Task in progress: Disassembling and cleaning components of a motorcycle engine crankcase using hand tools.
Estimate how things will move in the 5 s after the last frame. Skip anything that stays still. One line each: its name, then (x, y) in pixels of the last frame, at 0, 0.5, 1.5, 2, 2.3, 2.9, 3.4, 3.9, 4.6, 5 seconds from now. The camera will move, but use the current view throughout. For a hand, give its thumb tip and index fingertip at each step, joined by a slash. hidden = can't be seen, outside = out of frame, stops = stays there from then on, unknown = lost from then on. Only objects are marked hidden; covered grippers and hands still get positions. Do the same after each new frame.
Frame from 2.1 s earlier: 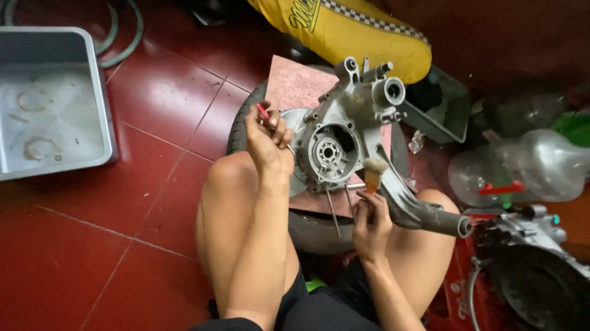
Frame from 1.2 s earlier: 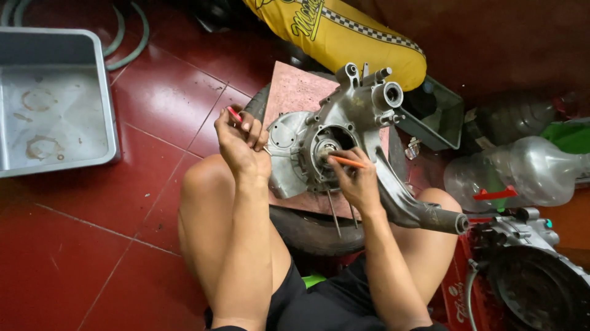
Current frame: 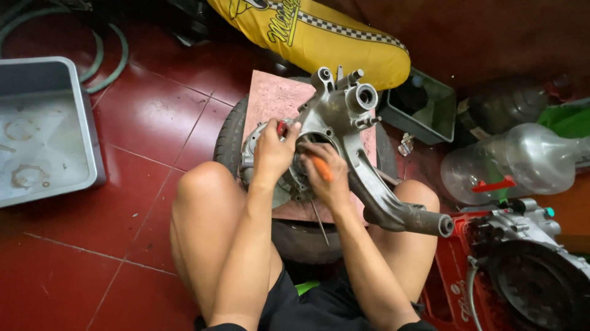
orange-handled paintbrush: (318, 165) (320, 162) (327, 184) (333, 172) (335, 171) (339, 180) (341, 164) (380, 189) (391, 74) (371, 93)
left hand: (300, 127)/(287, 134) (299, 136)/(294, 136) (301, 141)/(293, 136) (302, 141)/(294, 136) (302, 142)/(294, 137) (302, 140)/(294, 136) (302, 140)/(294, 135) (306, 136)/(299, 134) (300, 131)/(293, 128) (295, 124)/(287, 125)
right hand: (301, 158)/(299, 147) (300, 159)/(296, 153) (316, 188)/(315, 179) (320, 172)/(321, 165) (322, 172)/(321, 164) (327, 177)/(331, 177) (328, 167)/(331, 166) (361, 187)/(371, 177) (371, 85)/(372, 81) (361, 109)/(371, 105)

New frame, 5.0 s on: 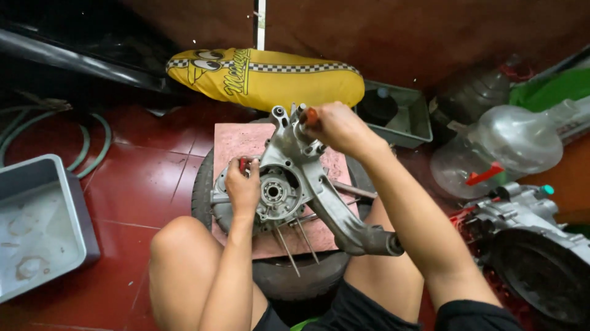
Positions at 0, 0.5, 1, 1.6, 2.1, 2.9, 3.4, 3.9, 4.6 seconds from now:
orange-handled paintbrush: (311, 119) (315, 113) (318, 128) (337, 129) (324, 138) (328, 180) (337, 176) (336, 177) (351, 173)
right hand: (307, 135)/(315, 129) (311, 128)/(310, 115) (309, 137)/(305, 121) (325, 135)/(326, 122) (313, 139)/(308, 123) (340, 200)/(338, 197) (348, 198)/(338, 186) (349, 198)/(340, 190) (331, 175)/(337, 166)

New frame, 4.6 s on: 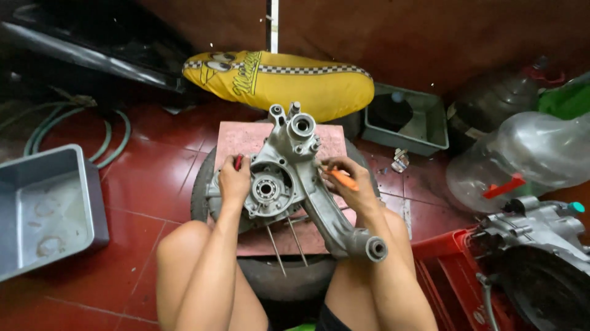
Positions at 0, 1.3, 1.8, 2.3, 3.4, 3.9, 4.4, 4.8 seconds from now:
orange-handled paintbrush: (339, 177) (341, 169) (346, 162) (352, 162) (327, 172) (346, 173) (338, 181) (322, 181)
red-handled screwdriver: (238, 163) (281, 175) (295, 172) (317, 178) (322, 175) (334, 170) (325, 176) (314, 178)
left hand: (247, 155)/(243, 159) (290, 177)/(284, 165) (305, 175)/(302, 166) (320, 185)/(321, 174) (270, 174)/(254, 156) stops
right hand: (319, 178)/(326, 169) (326, 180)/(328, 173) (330, 167)/(332, 159) (336, 164)/(337, 157) (314, 182)/(318, 176) (323, 177)/(325, 170) (315, 181)/(316, 175) (311, 190)/(310, 177)

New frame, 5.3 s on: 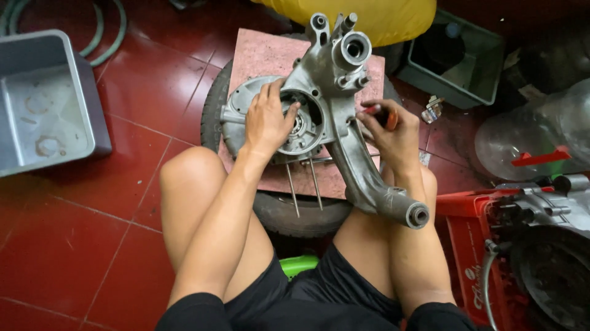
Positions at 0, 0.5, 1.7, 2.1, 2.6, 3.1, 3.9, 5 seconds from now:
orange-handled paintbrush: (391, 120) (379, 119) (367, 135) (408, 124) (389, 129) (421, 138) (304, 115) (283, 75)
red-handled screwdriver: (371, 111) (364, 115) (354, 124) (309, 98) (266, 74) (264, 76) (218, 50) (230, 65)
left hand: (296, 107)/(283, 82) (297, 106)/(284, 80) (355, 152)/(349, 102) (323, 100)/(315, 102) (283, 74)/(276, 70) (279, 80)/(270, 71) (225, 46)/(234, 44) (232, 53)/(248, 64)
right hand: (355, 119)/(362, 105) (349, 123)/(356, 112) (345, 143)/(350, 132) (411, 106)/(386, 95) (367, 121)/(375, 135) (429, 141)/(424, 125) (292, 111)/(289, 106) (278, 81)/(277, 72)

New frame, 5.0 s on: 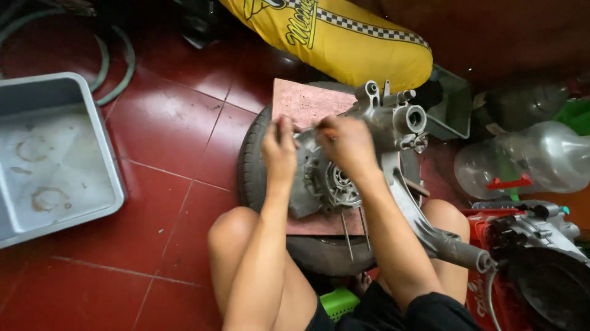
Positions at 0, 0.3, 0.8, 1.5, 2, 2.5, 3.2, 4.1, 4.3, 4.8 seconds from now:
orange-handled paintbrush: (326, 133) (300, 185) (308, 170) (365, 264) (452, 188) (414, 171) (427, 112) (419, 131) (422, 139) (385, 129)
red-handled screwdriver: (281, 127) (257, 132) (261, 133) (342, 155) (344, 166) (330, 163) stops
left hand: (286, 118)/(296, 124) (247, 119)/(259, 119) (249, 112)/(262, 114) (341, 146)/(356, 153) (356, 165)/(353, 154) (343, 160)/(332, 162) (335, 167)/(325, 164) (339, 166)/(326, 163) (340, 167)/(327, 164) (344, 168)/(330, 165)
right hand: (321, 138)/(320, 131) (303, 186)/(298, 179) (308, 180)/(302, 170) (362, 278)/(359, 263) (449, 191)/(442, 184) (408, 178)/(400, 176) (419, 117)/(415, 111) (412, 132)/(411, 126) (406, 135)/(412, 128) (374, 134)/(369, 137)

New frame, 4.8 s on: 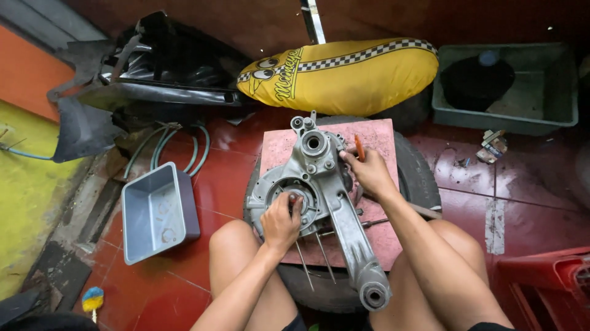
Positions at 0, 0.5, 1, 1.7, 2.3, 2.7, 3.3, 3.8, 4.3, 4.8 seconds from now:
orange-handled paintbrush: (359, 149) (361, 149) (370, 151) (457, 242) (279, 221) (368, 260) (413, 192) (462, 228) (414, 190) hidden
red-handled screwdriver: (293, 198) (293, 199) (293, 197) (255, 206) (242, 200) (239, 196) (266, 197) (269, 206) (256, 208) (324, 274)
hammer: (410, 206) (410, 206) (410, 206) (410, 206) (410, 206) (410, 206) (410, 206) (410, 206) (410, 206) (398, 231)
left hand: (304, 199)/(296, 197) (304, 198)/(296, 197) (304, 196)/(294, 196) (239, 200)/(263, 199) (240, 195)/(256, 195) (241, 190)/(252, 194) (271, 192)/(267, 193) (276, 197)/(270, 202) (260, 201)/(259, 201) (330, 277)/(328, 275)
right hand: (343, 158)/(344, 161) (343, 157)/(346, 160) (352, 154)/(353, 156) (427, 222)/(430, 224) (286, 226)/(272, 213) (350, 271)/(354, 264) (383, 198)/(384, 190) (426, 221)/(416, 207) (424, 216)/(421, 190) (409, 241)/(418, 222)

